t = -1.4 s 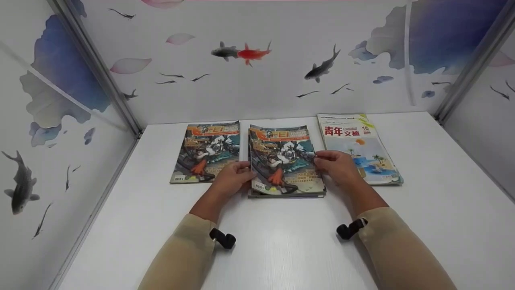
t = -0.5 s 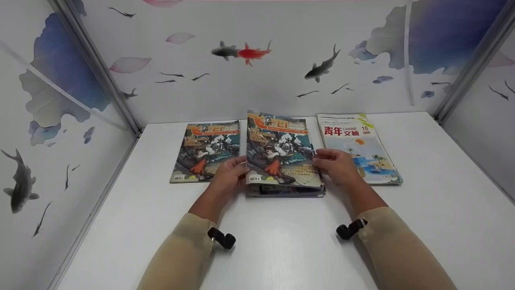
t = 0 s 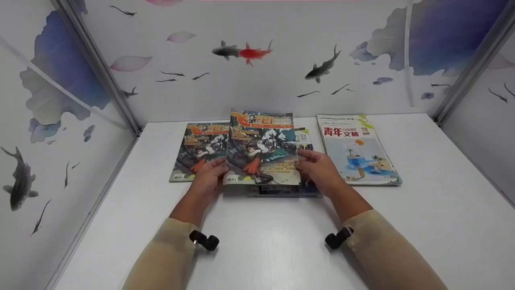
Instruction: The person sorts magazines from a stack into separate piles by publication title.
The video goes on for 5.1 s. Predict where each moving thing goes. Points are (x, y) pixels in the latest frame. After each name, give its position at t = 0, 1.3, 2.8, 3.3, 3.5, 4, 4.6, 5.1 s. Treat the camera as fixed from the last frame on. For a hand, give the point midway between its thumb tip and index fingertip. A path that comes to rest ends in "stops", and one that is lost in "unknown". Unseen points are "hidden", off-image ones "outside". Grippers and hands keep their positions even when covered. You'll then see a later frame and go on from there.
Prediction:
comic magazine with orange title: (262, 148) (203, 165) stops
purple Youth Digest magazine: (304, 145) (304, 145) (304, 145) (304, 145) (304, 145) (288, 162) stops
left hand: (232, 163) (173, 175) (214, 164) (255, 165) (263, 164) (260, 167) (261, 168) (265, 168)
right hand: (299, 157) (237, 174) (262, 162) (311, 155) (323, 157) (325, 161) stops

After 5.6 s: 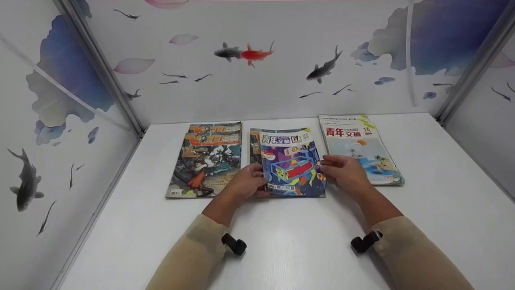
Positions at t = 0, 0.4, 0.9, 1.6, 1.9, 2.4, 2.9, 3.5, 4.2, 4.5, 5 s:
purple Youth Digest magazine: (292, 164) (290, 160) (291, 160) (300, 155) (321, 155) (362, 158) (367, 163) stops
left hand: (270, 171) (266, 169) (267, 167) (275, 167) (294, 166) (336, 173) (341, 180) (342, 181) (339, 178) (325, 169) (276, 158)
right hand: (324, 162) (323, 163) (322, 166) (333, 159) (353, 159) (396, 163) (399, 166) (401, 167) (404, 163) (395, 156) (341, 154)

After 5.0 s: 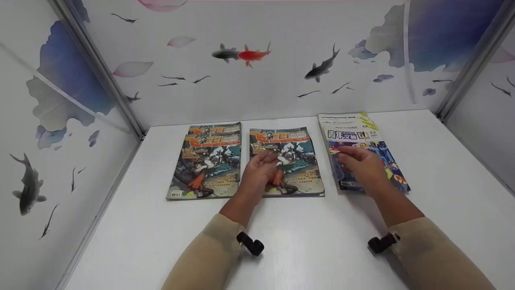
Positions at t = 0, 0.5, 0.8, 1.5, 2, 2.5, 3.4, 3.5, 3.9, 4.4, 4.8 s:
comic magazine with orange title: (286, 161) (286, 161) (286, 161) (286, 161) (285, 161) (285, 155) (260, 156) (252, 159) (214, 171) (202, 179) (202, 178)
left hand: (275, 157) (247, 160) (247, 161) (252, 165) (256, 171) (254, 169) (228, 173) (220, 176) (184, 188) (173, 191) (165, 190)
right hand: (340, 152) (320, 150) (323, 152) (322, 159) (322, 160) (322, 160) (298, 164) (289, 166) (253, 174) (241, 180) (242, 181)

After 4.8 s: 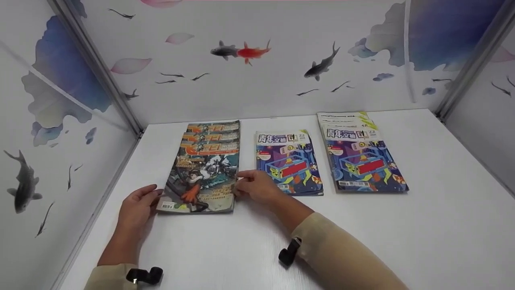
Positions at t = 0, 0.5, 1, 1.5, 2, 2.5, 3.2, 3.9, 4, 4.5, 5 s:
purple Youth Digest magazine: (288, 162) (288, 162) (288, 162) (288, 162) (288, 162) (285, 159) (286, 155) (311, 157) (322, 158) (364, 161) (368, 168)
left hand: (162, 188) (168, 176) (225, 162) (259, 152) (259, 158) (260, 159) (265, 165) (286, 166) (296, 169) (335, 177) (339, 182)
right hand: (240, 180) (251, 168) (292, 158) (327, 150) (322, 158) (321, 159) (322, 158) (344, 153) (354, 154) (394, 159) (399, 164)

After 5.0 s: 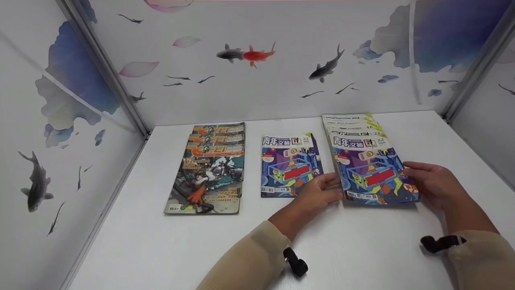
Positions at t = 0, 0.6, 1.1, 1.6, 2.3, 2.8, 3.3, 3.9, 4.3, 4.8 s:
purple Youth Digest magazine: (291, 165) (291, 165) (291, 165) (291, 165) (291, 165) (291, 165) (295, 164) (297, 167) (294, 157) (298, 157)
left hand: (344, 184) (344, 183) (343, 182) (296, 162) (266, 160) (263, 166) (266, 166) (275, 172) (269, 168) (273, 167)
right hand: (404, 166) (408, 165) (411, 158) (360, 150) (327, 151) (327, 160) (326, 161) (325, 162) (326, 160) (331, 158)

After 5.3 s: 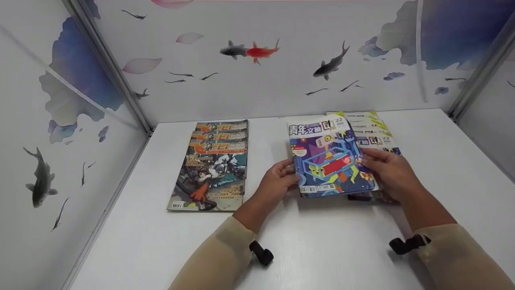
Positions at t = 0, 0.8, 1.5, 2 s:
purple Youth Digest magazine: (331, 156) (379, 172) stops
left hand: (302, 167) (348, 185) (348, 188) (326, 173)
right hand: (363, 154) (410, 169) (414, 175) (398, 160)

